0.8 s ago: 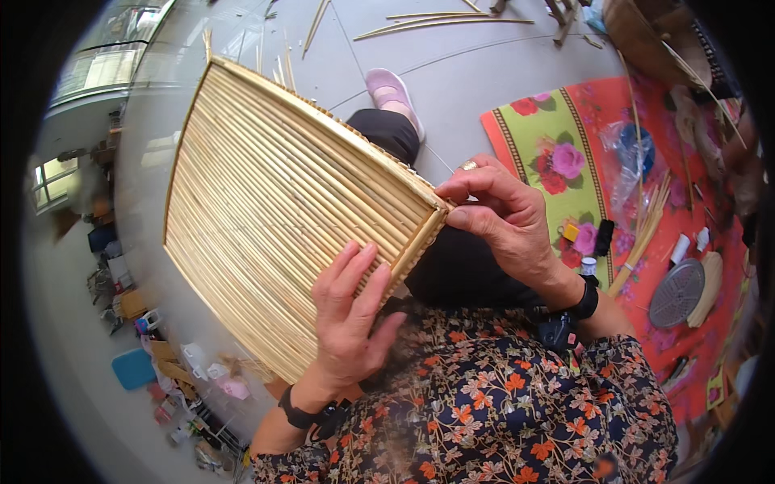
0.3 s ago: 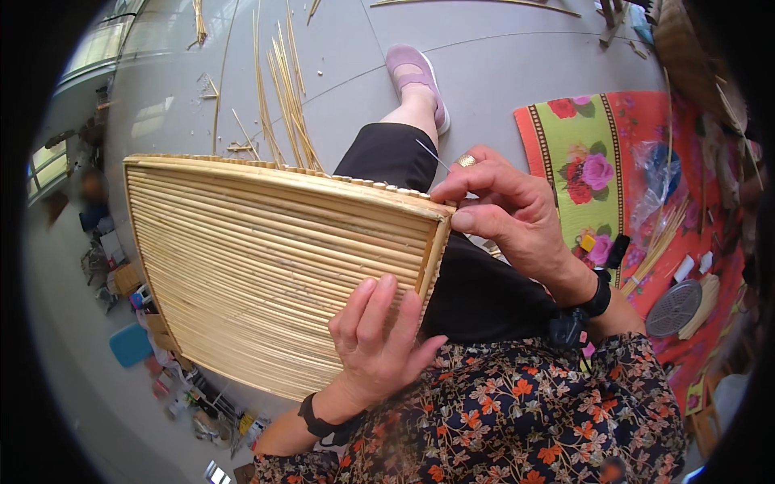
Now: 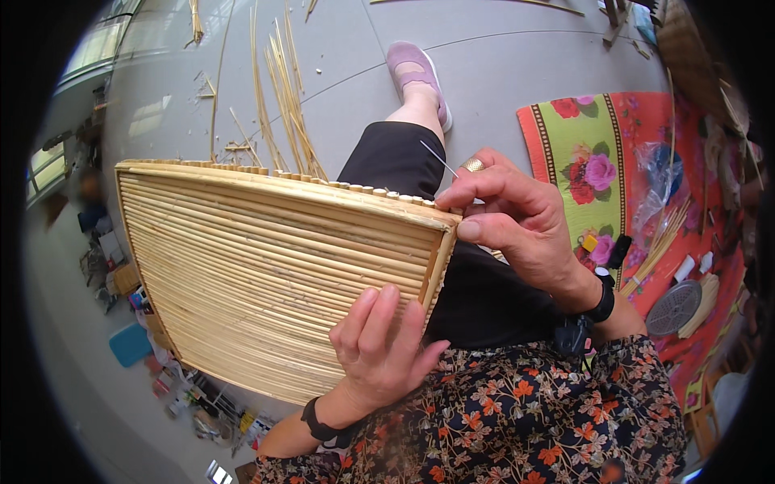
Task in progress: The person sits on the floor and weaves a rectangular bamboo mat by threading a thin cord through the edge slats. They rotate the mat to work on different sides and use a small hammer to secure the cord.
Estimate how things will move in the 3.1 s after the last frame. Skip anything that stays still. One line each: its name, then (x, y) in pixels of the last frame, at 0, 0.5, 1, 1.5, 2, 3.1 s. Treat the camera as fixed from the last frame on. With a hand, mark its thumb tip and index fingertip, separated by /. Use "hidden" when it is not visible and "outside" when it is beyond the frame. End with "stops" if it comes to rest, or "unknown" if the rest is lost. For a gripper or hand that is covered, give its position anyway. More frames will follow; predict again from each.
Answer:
rectangular bamboo mat: (271, 273) (276, 274) (274, 275) (264, 281) (259, 288) (258, 295)
right hand: (457, 229)/(439, 204) (465, 243)/(449, 205) (465, 241)/(452, 207) (455, 232)/(442, 208) (453, 237)/(440, 210) (454, 244)/(440, 217)

